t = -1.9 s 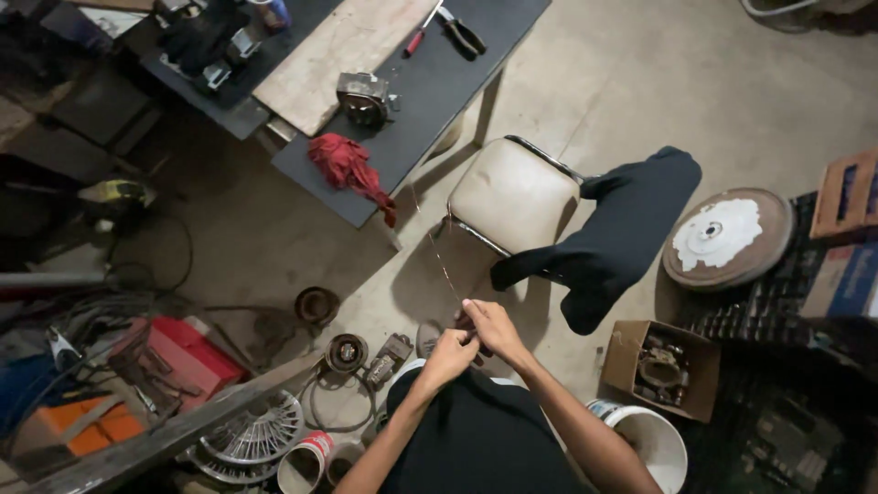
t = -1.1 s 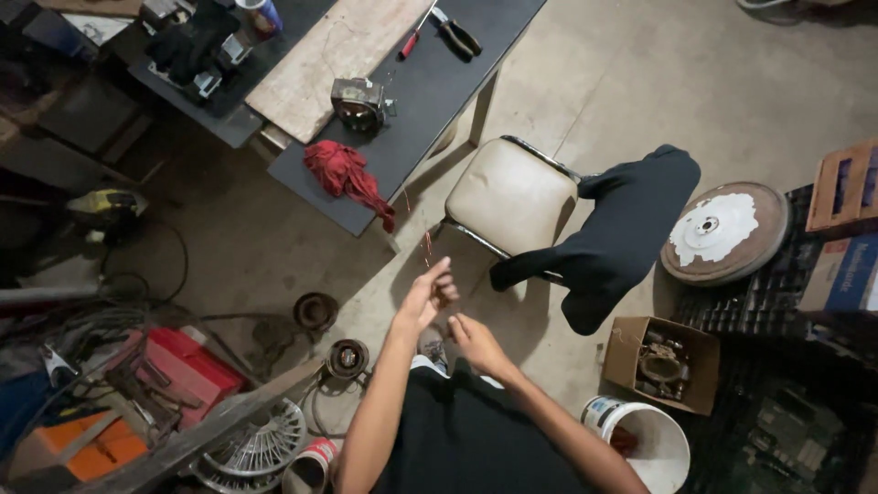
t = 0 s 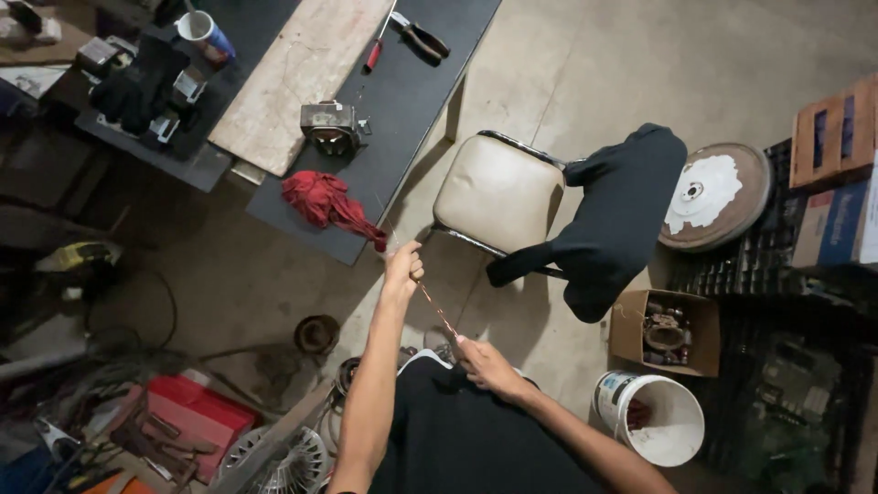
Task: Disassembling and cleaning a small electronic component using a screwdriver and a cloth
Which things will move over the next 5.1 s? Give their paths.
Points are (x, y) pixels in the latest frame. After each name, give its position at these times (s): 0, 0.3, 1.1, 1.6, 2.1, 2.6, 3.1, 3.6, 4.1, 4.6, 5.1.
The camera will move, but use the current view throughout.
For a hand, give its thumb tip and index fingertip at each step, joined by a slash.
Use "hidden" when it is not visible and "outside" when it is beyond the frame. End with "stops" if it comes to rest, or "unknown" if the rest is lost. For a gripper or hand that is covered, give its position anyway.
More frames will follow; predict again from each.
copper wire bundle: (432, 302) (442, 277) (385, 215) (372, 198) (385, 186) (378, 189) (389, 207) (385, 203) (385, 212) (379, 211) (378, 214)
left hand: (422, 241)/(407, 251) (394, 236)/(378, 219) (398, 231)/(406, 257) (393, 240)/(398, 251) (409, 228)/(402, 222) (369, 167)/(383, 176) (372, 155)/(381, 164) (370, 167)/(385, 178) (361, 156)/(371, 165) (354, 155)/(362, 163) (350, 150)/(356, 158)
right hand: (457, 337)/(469, 359) (471, 324)/(484, 347) (454, 273)/(446, 270) (364, 193)/(371, 203) (385, 194)/(390, 210) (387, 206)/(384, 219) (398, 231)/(396, 244) (390, 223)/(391, 238) (391, 231)/(392, 243) (425, 223)/(430, 237) (409, 224)/(396, 231)

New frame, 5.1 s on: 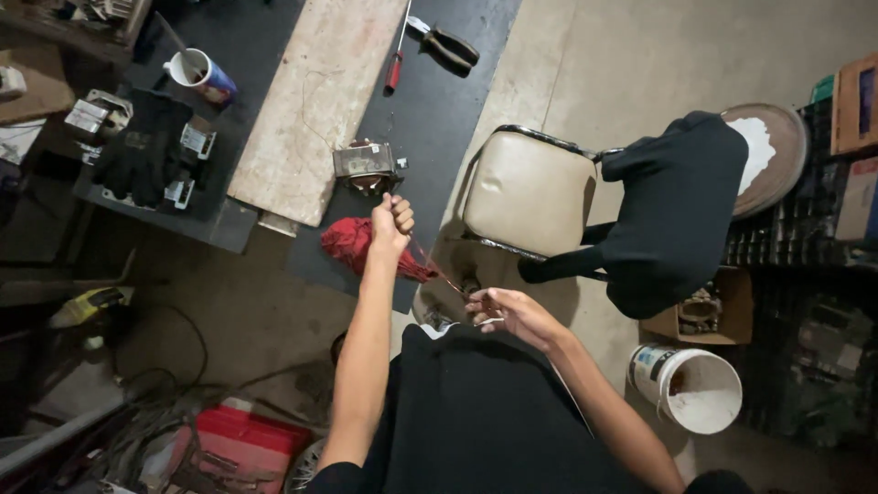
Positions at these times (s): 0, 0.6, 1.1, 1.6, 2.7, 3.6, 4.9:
left hand: (385, 191)/(395, 200) (386, 190)/(396, 199) (385, 187)/(396, 195) (381, 182)/(392, 190) (438, 231)/(443, 260) (440, 233)/(436, 262) (452, 235)/(435, 257)
right hand: (487, 292)/(469, 297) (474, 314)/(471, 304) (462, 292)/(473, 305) (465, 302)/(472, 310) (473, 305)/(471, 302) (482, 292)/(468, 296) (486, 299)/(481, 295)

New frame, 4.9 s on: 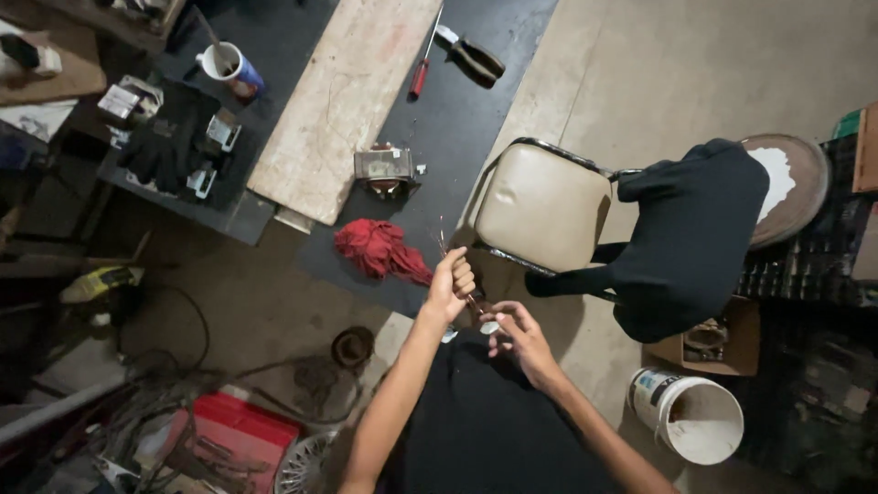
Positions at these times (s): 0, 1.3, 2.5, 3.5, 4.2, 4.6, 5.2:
copper wire bundle: (461, 283) (466, 287) (451, 263) (467, 252) (495, 256) (483, 235) (445, 243)
left hand: (468, 249)/(450, 270) (449, 242)/(467, 253) (484, 274)/(485, 295) (369, 379)/(372, 377) (448, 446)/(452, 445) (395, 341)/(397, 337) (431, 205)/(441, 220)
right hand: (498, 316)/(493, 311) (485, 311)/(486, 304) (403, 201)/(407, 211) (448, 231)/(451, 230) (457, 230)/(453, 236) (464, 218)/(464, 232) (444, 258)/(446, 250)

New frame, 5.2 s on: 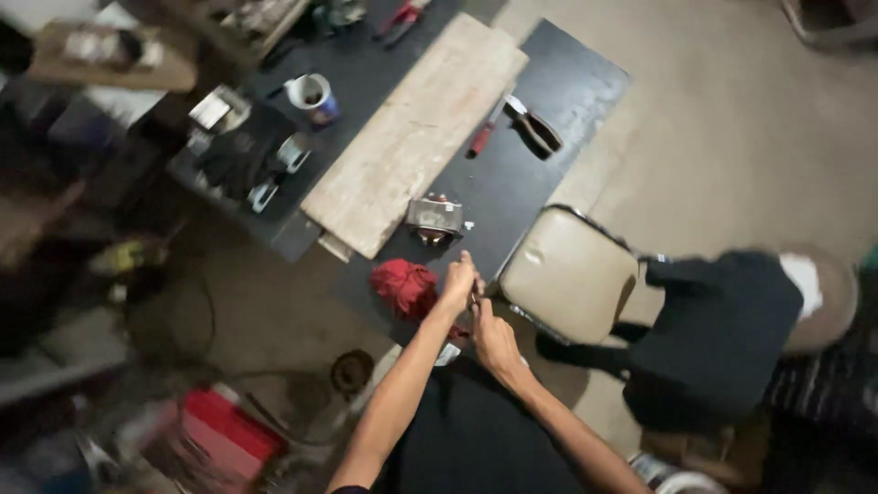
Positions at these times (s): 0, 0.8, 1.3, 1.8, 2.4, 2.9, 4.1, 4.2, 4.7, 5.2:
copper wire bundle: (475, 294) (483, 323) (492, 335) (499, 344) (493, 349) (490, 356) (489, 330) stops
left hand: (466, 253)/(473, 269) (483, 278)/(486, 296) (479, 282)/(488, 298) (478, 278)/(490, 292) (468, 275)/(484, 288) (468, 274)/(483, 288) (493, 296)/(504, 313) stops
right hand: (473, 311)/(475, 302) (492, 347)/(484, 343) (551, 379)/(542, 369) (529, 379)/(523, 373) (511, 374)/(505, 374) (521, 378)/(496, 375) (510, 382)/(509, 371) (508, 383)/(505, 372) (497, 386)/(498, 368) (498, 378)/(499, 369)

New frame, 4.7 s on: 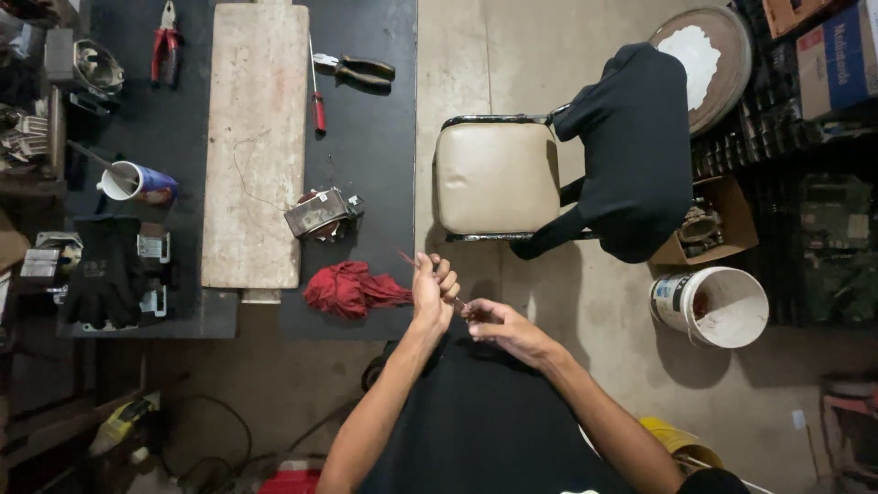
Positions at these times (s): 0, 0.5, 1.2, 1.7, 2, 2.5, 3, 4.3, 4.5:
right hand: (466, 326)/(462, 309) (464, 318)/(462, 309) (471, 309)/(468, 301) (462, 307)/(461, 297) (466, 299)/(465, 294) (467, 307)/(462, 301) (465, 310)/(461, 305) (464, 319)/(462, 302) (467, 317)/(462, 303)

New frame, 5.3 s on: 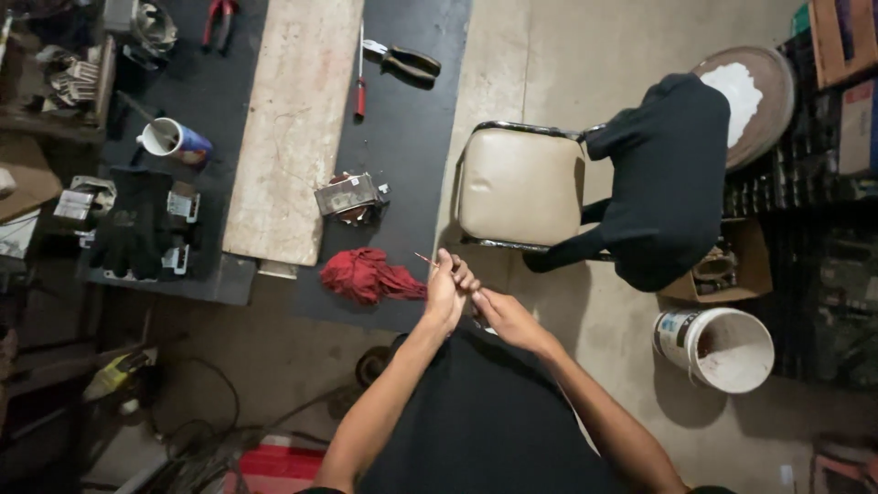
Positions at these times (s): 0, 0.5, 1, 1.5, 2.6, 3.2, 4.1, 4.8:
copper wire bundle: (453, 281) (429, 280) (430, 269) (446, 283) (447, 289) (449, 284) (461, 269) (469, 272)
left hand: (437, 246)/(455, 259) (396, 217)/(399, 239) (391, 209)/(395, 229) (390, 209)/(393, 228) (387, 223)/(400, 229) (376, 211)/(386, 218) stops
right hand: (473, 297)/(478, 310) (453, 300)/(445, 303) (456, 299)/(456, 312) (481, 316)/(482, 329) (478, 320)/(480, 338) (483, 312)/(489, 326) (494, 313)/(499, 299) (504, 305)/(507, 294)

